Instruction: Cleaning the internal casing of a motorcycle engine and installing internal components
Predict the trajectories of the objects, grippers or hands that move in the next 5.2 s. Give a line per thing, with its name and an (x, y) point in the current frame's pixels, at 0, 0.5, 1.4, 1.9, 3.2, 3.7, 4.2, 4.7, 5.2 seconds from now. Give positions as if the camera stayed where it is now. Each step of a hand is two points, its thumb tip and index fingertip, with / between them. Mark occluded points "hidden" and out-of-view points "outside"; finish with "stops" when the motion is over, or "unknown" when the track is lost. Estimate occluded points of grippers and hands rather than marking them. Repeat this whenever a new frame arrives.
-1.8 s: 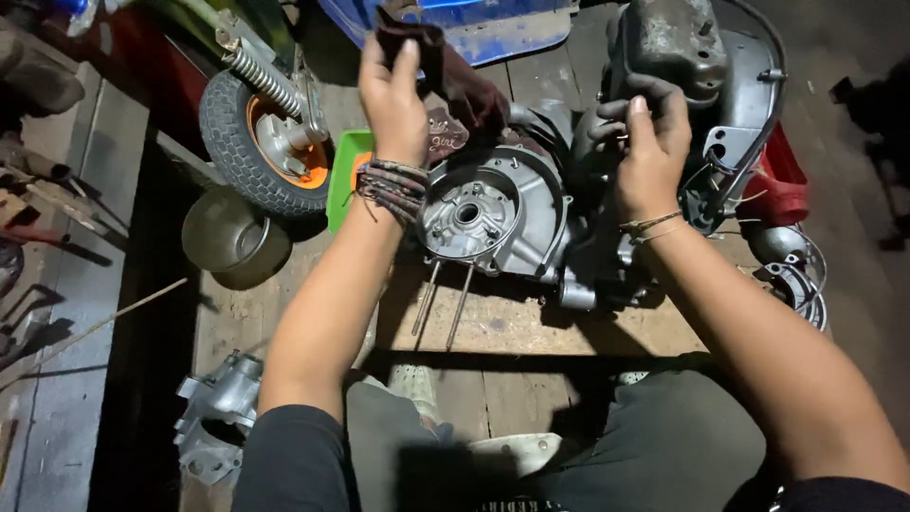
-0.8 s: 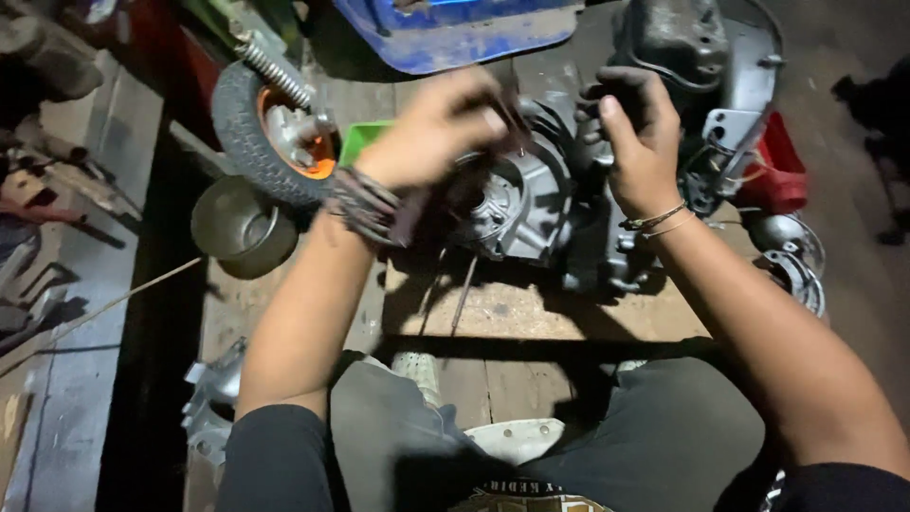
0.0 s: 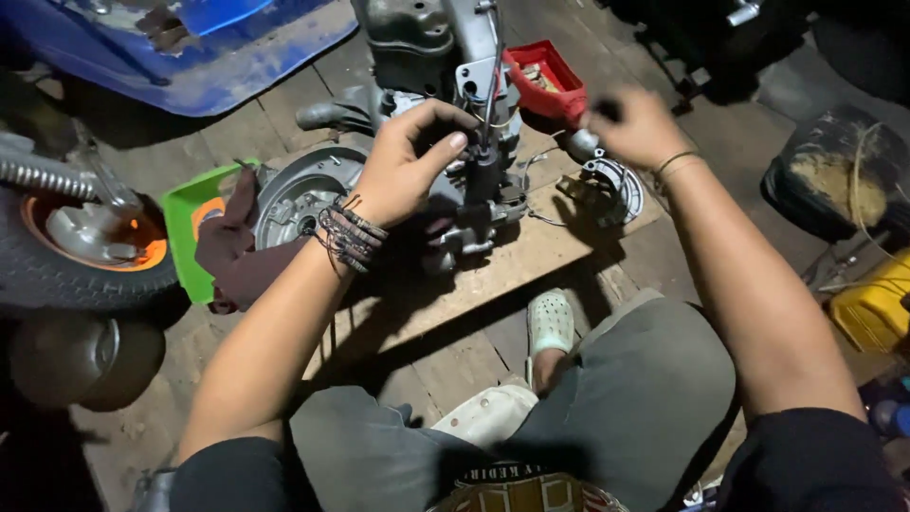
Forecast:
maroon cloth rag: (253, 263) (253, 263) (164, 256) (200, 288) (159, 254) stops
small yellow sealant tube: hidden hidden (605, 89) (457, 10) (298, 205) (294, 201) (301, 200) (300, 202) (280, 197)
small white tube cap: hidden hidden hidden outside hidden (301, 188) (307, 185) (309, 186) (313, 175)
left hand: (459, 134)/(469, 123) (286, 135)/(287, 128) (132, 235)/(119, 256) (261, 242)/(257, 240) (306, 213)/(293, 205) (305, 210)/(293, 201) (309, 212)/(296, 197) (309, 211)/(294, 196) (286, 201)/(279, 184)
right hand: (583, 120)/(586, 107) (576, 177)/(575, 173) (619, 50)/(626, 55) outside (291, 184)/(301, 180) (291, 187)/(281, 177) (295, 191)/(300, 179) (297, 188)/(294, 179) (310, 174)/(292, 157)

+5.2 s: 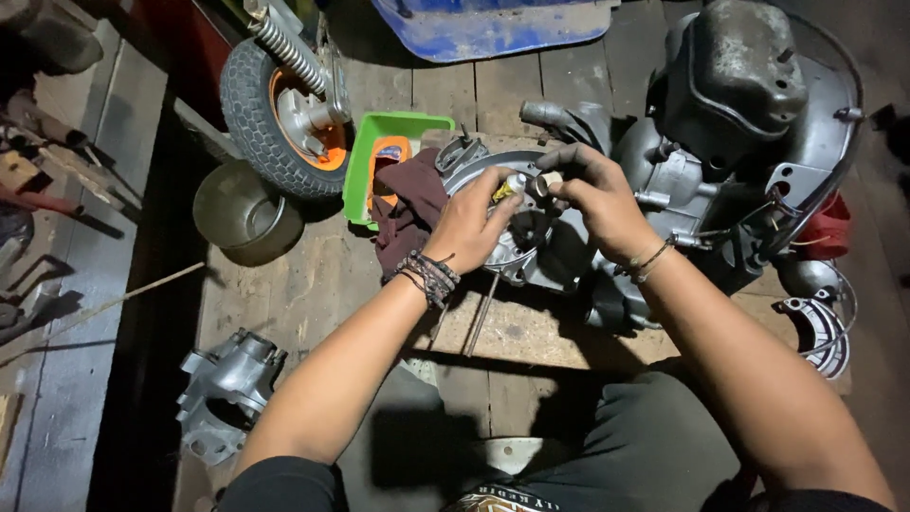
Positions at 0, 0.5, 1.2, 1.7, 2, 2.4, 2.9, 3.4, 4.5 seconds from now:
small yellow sealant tube: (506, 188) (478, 175) (498, 181) (506, 183) (504, 184) (502, 184) (521, 178) (572, 164) (543, 176)
small white tube cap: (547, 183) (589, 160) hidden hidden hidden hidden hidden hidden hidden
left hand: (517, 198)/(517, 178) (486, 179)/(486, 169) (501, 189)/(505, 181) (508, 193)/(510, 187) (503, 194)/(505, 189) (501, 195)/(506, 186) (518, 186)/(525, 172) (456, 152)/(512, 139) (528, 186)/(520, 151)
right hand: (552, 184)/(541, 159) (602, 154)/(581, 144) (573, 171)/(562, 161) (547, 181)/(529, 173) (547, 184)/(524, 178) (548, 184)/(527, 177) (532, 187)/(536, 165) (594, 150)/(588, 148) (534, 184)/(538, 175)

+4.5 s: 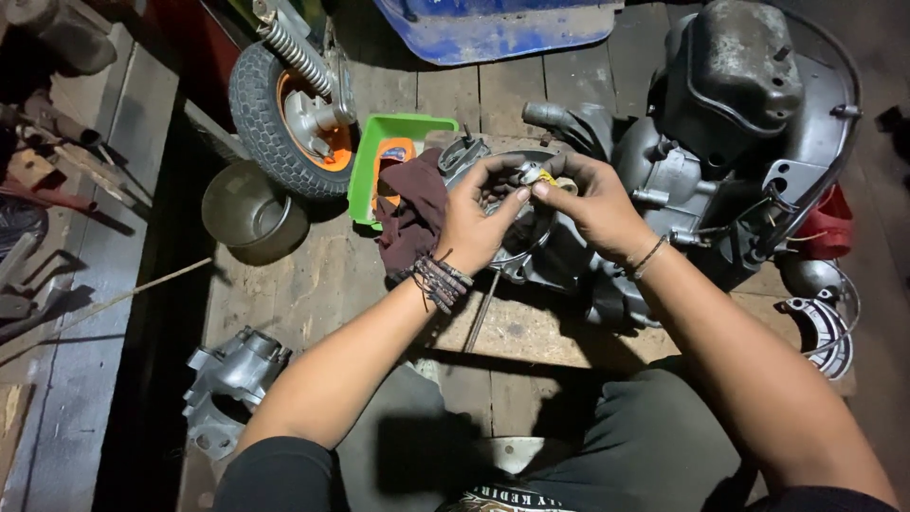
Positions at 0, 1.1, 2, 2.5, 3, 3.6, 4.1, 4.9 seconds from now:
small yellow sealant tube: (542, 178) (542, 179) (541, 178) (587, 155) (623, 167) (609, 162) (599, 164) (593, 162)
left hand: (526, 187)/(518, 153) (526, 186)/(521, 156) (525, 187)/(521, 159) (513, 208)/(513, 178) (529, 216)/(544, 217) (537, 215)/(545, 214) (547, 231)/(549, 221) (543, 230)/(536, 231)
right hand: (532, 185)/(537, 177) (531, 180)/(536, 177) (531, 184)/(536, 179) (571, 161)/(576, 151) (616, 165)/(621, 157) (600, 162)/(607, 153) (591, 163)/(597, 157) (576, 169)/(584, 163)

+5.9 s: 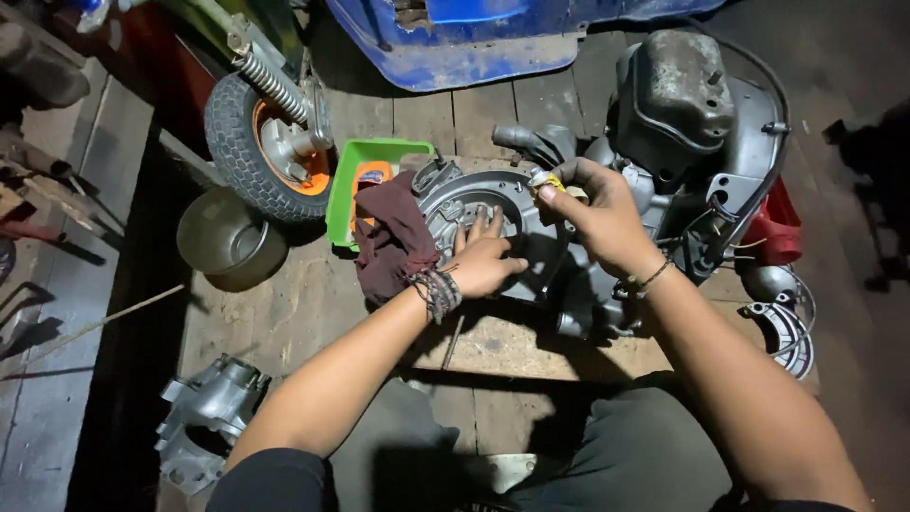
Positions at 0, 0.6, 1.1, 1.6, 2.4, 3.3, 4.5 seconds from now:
left hand: (526, 263)/(516, 247) (529, 259)/(523, 234) (531, 260)/(527, 235) (527, 270)/(513, 260) (528, 239)/(517, 213) (528, 255)/(524, 226) (528, 257)/(512, 251)

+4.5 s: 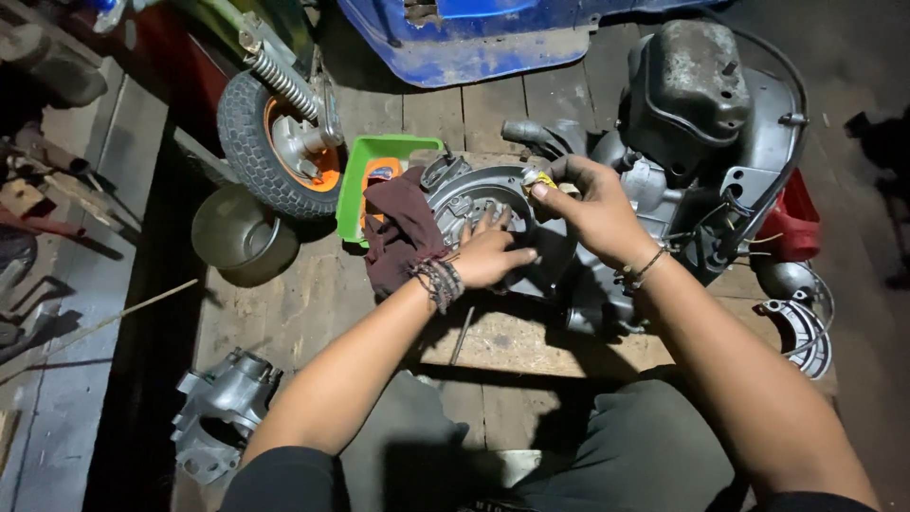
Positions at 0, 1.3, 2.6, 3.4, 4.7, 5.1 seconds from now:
left hand: (536, 253)/(520, 247) (527, 271)/(515, 258) (516, 274)/(489, 267) (537, 268)/(512, 255) (508, 226)/(504, 234) (468, 180)/(510, 164)

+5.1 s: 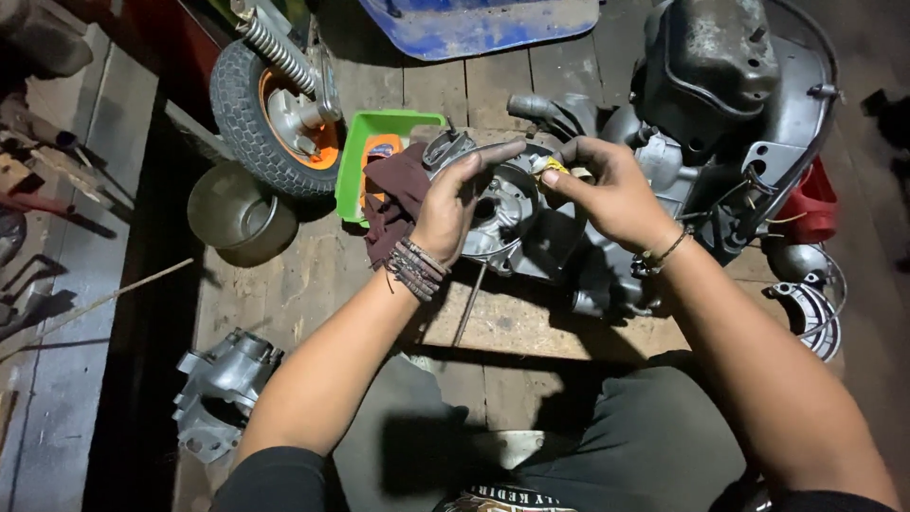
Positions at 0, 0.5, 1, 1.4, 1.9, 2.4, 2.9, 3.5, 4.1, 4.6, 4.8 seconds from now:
small yellow sealant tube: (552, 168) (552, 166) (548, 162) (556, 159) (536, 130) (462, 139) (500, 142) (607, 158) (549, 135) (542, 137) (526, 152)
left hand: (474, 155)/(519, 138) (474, 156)/(528, 148) (506, 168)/(527, 154) (488, 182)/(509, 161) (459, 144)/(469, 133) (421, 168)/(439, 158) (407, 169)/(426, 158) (517, 139)/(546, 140) (440, 134)/(484, 141) (389, 120)/(479, 116) (397, 128)/(484, 127)
right hand: (543, 170)/(552, 162) (547, 171)/(555, 166) (547, 165)/(557, 176) (550, 165)/(557, 162) (530, 131)/(537, 128) (455, 147)/(464, 145) (497, 147)/(504, 143) (599, 162)/(609, 153) (547, 136)/(547, 129) (529, 139)/(533, 134) (515, 150)/(522, 151)

